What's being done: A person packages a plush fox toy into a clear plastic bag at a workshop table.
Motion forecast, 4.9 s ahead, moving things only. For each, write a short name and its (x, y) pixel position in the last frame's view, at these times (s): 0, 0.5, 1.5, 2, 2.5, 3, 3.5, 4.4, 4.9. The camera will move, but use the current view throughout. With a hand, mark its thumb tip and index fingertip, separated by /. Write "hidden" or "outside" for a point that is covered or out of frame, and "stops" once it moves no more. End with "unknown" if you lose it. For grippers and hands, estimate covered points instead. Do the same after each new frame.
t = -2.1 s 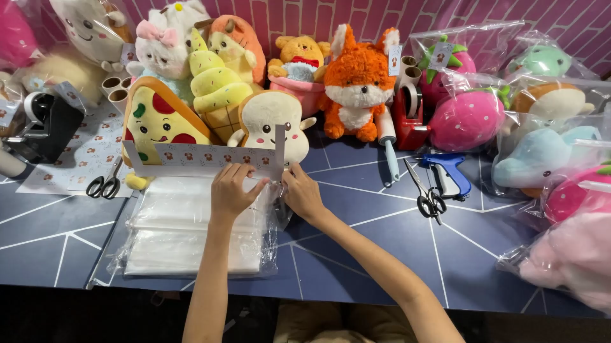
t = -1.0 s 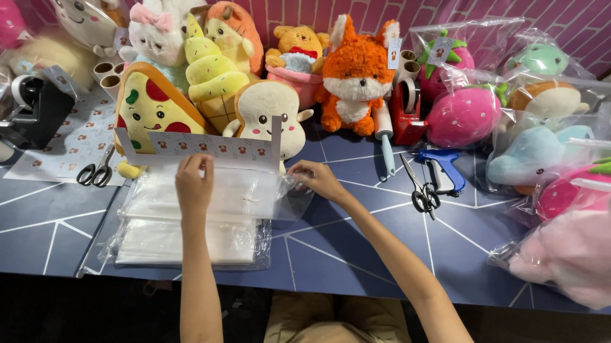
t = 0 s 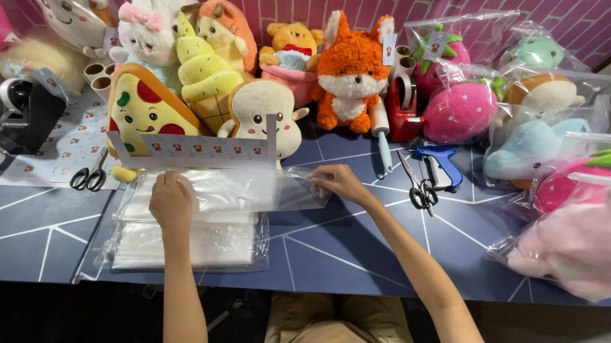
clear plastic bag: (263, 191) (270, 187) (280, 189) (300, 189) (305, 187) (312, 183) (328, 175) (368, 174) (413, 163)
left hand: (173, 183)/(178, 180) (174, 183)/(178, 180) (217, 167)/(219, 164) (304, 180)/(302, 187) (299, 181)/(289, 189) (302, 208)/(301, 163) (300, 213)/(301, 167) (296, 197)/(286, 181) (297, 195)/(294, 189)
right hand: (311, 182)/(306, 179) (329, 187)/(324, 188) (337, 186)/(331, 186) (338, 186)/(332, 185) (349, 184)/(343, 184) (361, 177)/(355, 176) (399, 161)/(394, 158) (460, 148)/(455, 142) (524, 139)/(518, 135)

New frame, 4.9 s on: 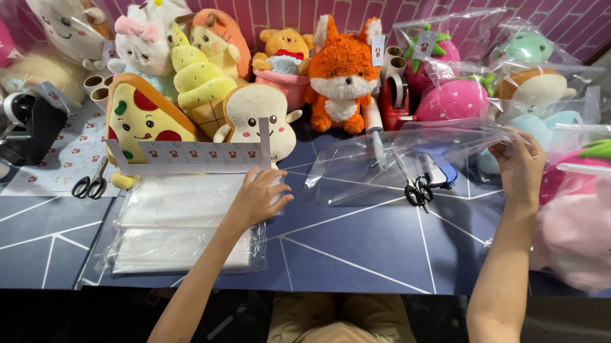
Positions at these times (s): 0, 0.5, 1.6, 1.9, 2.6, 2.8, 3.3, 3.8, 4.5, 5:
clear plastic bag: (406, 162) (396, 161) (393, 159) (392, 167) (367, 191) (359, 201) (359, 196) (358, 193) (357, 185) (356, 187)
left hand: (291, 197)/(288, 191) (251, 203)/(276, 194) (318, 166)/(313, 144) (303, 192)/(317, 195) (338, 199)/(350, 163) (359, 164)/(363, 154) (334, 148)/(336, 126) (338, 115)/(337, 109) (326, 107)/(332, 96) (321, 91)/(330, 90)
right hand: (513, 134)/(507, 130) (495, 134)/(491, 129) (492, 143)/(480, 137) (486, 133)/(474, 133) (432, 99)/(432, 97) (419, 98)/(421, 95) (417, 114)/(421, 100) (423, 102)/(414, 108) (411, 98)/(419, 85) (404, 102)/(399, 100)

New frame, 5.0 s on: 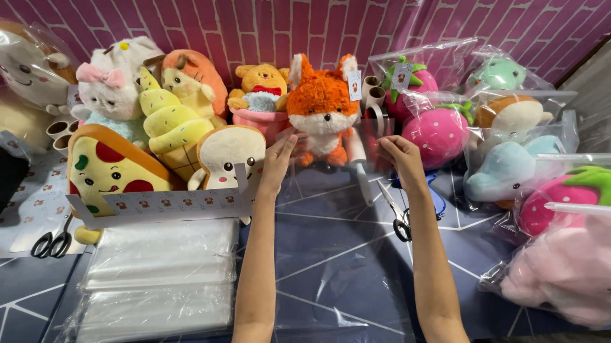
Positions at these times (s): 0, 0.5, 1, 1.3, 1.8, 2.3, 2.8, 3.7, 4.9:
orange plush fox: (324, 113) (324, 113) (324, 113) (324, 113) (324, 113) (324, 113) (344, 93) (360, 92) (353, 112)
clear plastic bag: (339, 233) (340, 237) (338, 234) (338, 227) (334, 228) (327, 226) (330, 230) (336, 232) (335, 239)
left hand: (296, 136)/(305, 133) (301, 139)/(290, 118) (293, 132)/(295, 132) (292, 134)/(287, 144) (284, 149)/(293, 130) (281, 151)/(289, 125) (286, 151)/(291, 125) (300, 144)/(300, 128) (305, 149)/(304, 120)
right hand: (382, 141)/(378, 139) (386, 142)/(383, 151) (388, 134)/(381, 126) (388, 133)/(384, 128) (396, 110)/(384, 104) (329, 110)/(336, 85) (352, 94)/(365, 71) (391, 99)/(390, 86) (383, 113)/(387, 76)

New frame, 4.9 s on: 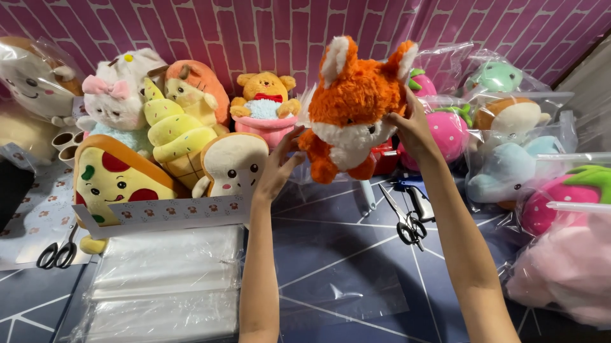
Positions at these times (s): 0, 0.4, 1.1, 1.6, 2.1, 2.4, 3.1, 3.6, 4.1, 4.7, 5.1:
orange plush fox: (353, 116) (347, 119) (342, 122) (351, 114) (350, 116) (343, 122) (331, 139) (318, 136) (316, 135) (325, 138) (332, 149)
clear plastic bag: (339, 243) (338, 246) (338, 245) (338, 246) (338, 246) (339, 248) (342, 252) (344, 254) (350, 252) stops
left hand: (307, 154)/(305, 125) (327, 189)/(306, 130) (318, 190)/(302, 130) (326, 167)/(308, 128) (328, 172)/(307, 122) (330, 171)/(301, 121) (337, 167)/(309, 130) (329, 154)/(301, 125) (322, 153)/(294, 130) (325, 157)/(288, 123) (331, 161)/(298, 117)
right hand: (383, 117)/(386, 81) (372, 122)/(380, 88) (368, 122)/(375, 90) (377, 116)/(386, 92) (375, 118)/(384, 93) (368, 122)/(375, 94) (355, 135)/(363, 96) (369, 142)/(365, 143) (374, 142)/(358, 140) (380, 130)/(375, 138) (371, 136)/(368, 149)

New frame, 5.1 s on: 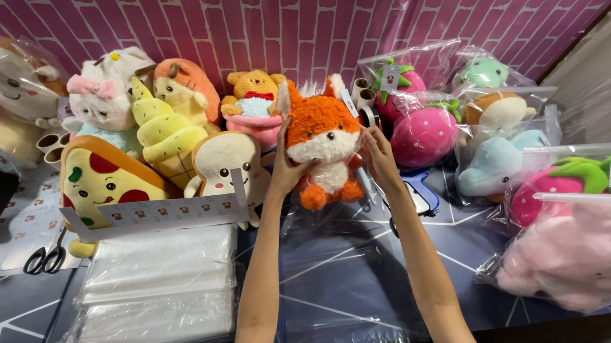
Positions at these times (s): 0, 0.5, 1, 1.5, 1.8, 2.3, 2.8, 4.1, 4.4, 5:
orange plush fox: (324, 146) (326, 152) (329, 153) (332, 152) (336, 155) (334, 163) (332, 183) (335, 193) (334, 198) (321, 177)
clear plastic bag: (342, 244) (339, 245) (340, 246) (341, 245) (344, 244) (340, 245) (337, 245) (339, 241) (340, 241) (331, 219)
left hand: (323, 158)/(289, 114) (334, 172)/(333, 161) (332, 171)/(332, 168) (325, 177)/(328, 164) (315, 167)/(319, 164) (308, 153)/(310, 151) (306, 152)/(306, 134) (316, 143)/(321, 137) (327, 146)/(327, 150) (305, 129)/(308, 129)
right hand: (362, 132)/(359, 145) (358, 141)/(354, 147) (362, 138)/(359, 148) (369, 140)/(365, 150) (372, 138)/(369, 150) (370, 134)/(370, 148) (360, 138)/(360, 151) (367, 135)/(356, 126) (370, 132)/(357, 129) (368, 108)/(349, 109)

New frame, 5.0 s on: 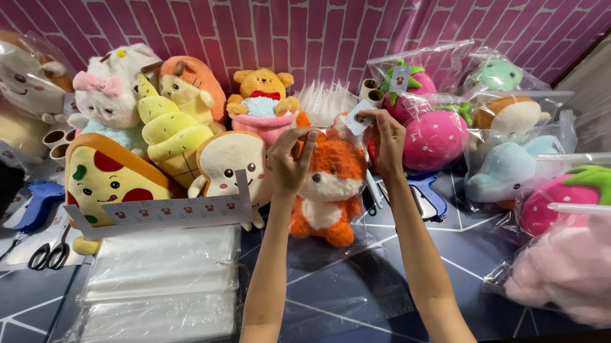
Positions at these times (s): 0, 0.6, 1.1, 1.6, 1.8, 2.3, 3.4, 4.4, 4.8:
orange plush fox: (328, 181) (332, 187) (332, 186) (331, 187) (329, 187) (330, 186) (331, 187) (343, 187) (339, 186)
clear plastic bag: (338, 225) (340, 232) (341, 233) (340, 234) (340, 233) (342, 231) (342, 226) (341, 211) (338, 208)
left hand: (314, 132)/(317, 132) (317, 140)/(323, 139) (317, 139)/(324, 137) (318, 139)/(324, 137) (317, 139)/(324, 138) (318, 139)/(324, 138) (327, 139)/(332, 136) (323, 145)/(312, 126) (300, 135)/(298, 113)
right hand: (379, 111)/(360, 111) (372, 120)/(371, 115) (382, 113)/(379, 103) (373, 122)/(371, 102) (360, 132)/(363, 117) (356, 125)/(349, 130) (338, 163)/(344, 140) (387, 150)/(387, 126) (385, 145)/(383, 131)

